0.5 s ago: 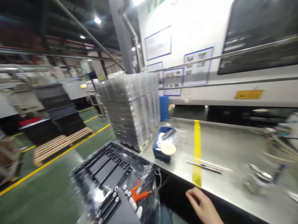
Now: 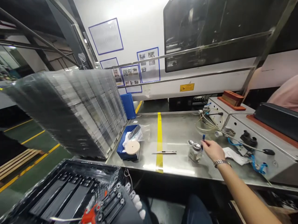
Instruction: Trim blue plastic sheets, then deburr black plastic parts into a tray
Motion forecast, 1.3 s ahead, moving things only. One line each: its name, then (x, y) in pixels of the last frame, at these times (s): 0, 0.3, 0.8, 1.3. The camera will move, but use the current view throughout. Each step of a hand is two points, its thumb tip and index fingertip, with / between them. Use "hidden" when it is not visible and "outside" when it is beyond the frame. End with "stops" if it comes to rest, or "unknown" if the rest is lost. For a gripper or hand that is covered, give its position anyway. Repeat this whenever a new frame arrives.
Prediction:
blue pen-shaped tool: (203, 141) (203, 166) outside outside
right hand: (200, 138)/(203, 142) (195, 158)/(195, 159) (154, 221)/(146, 212) outside

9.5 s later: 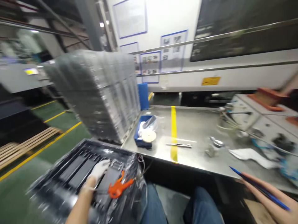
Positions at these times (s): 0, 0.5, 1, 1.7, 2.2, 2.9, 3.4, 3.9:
blue pen-shaped tool: (260, 189) (234, 140) hidden hidden hidden hidden hidden hidden
orange air blow gun: (119, 187) (119, 187) (119, 187) (144, 175) (140, 166) (149, 173) (147, 173) (142, 164)
right hand: (246, 179)/(241, 173) (231, 138)/(230, 144) (157, 180)/(154, 169) (143, 180)/(148, 183) (140, 167)/(140, 167) (149, 174)/(147, 174) (144, 177)/(145, 177) (146, 171)/(143, 166)

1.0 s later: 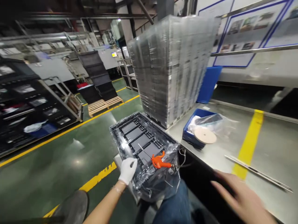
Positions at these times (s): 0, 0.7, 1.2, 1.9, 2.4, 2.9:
orange air blow gun: (160, 162) (186, 166) (181, 155) (188, 167) (187, 166) (183, 154)
right hand: (199, 180)/(198, 167) (182, 169)/(185, 175) (179, 155)/(178, 155) (187, 167)/(184, 165) (182, 167)/(181, 167) (183, 162)/(182, 156)

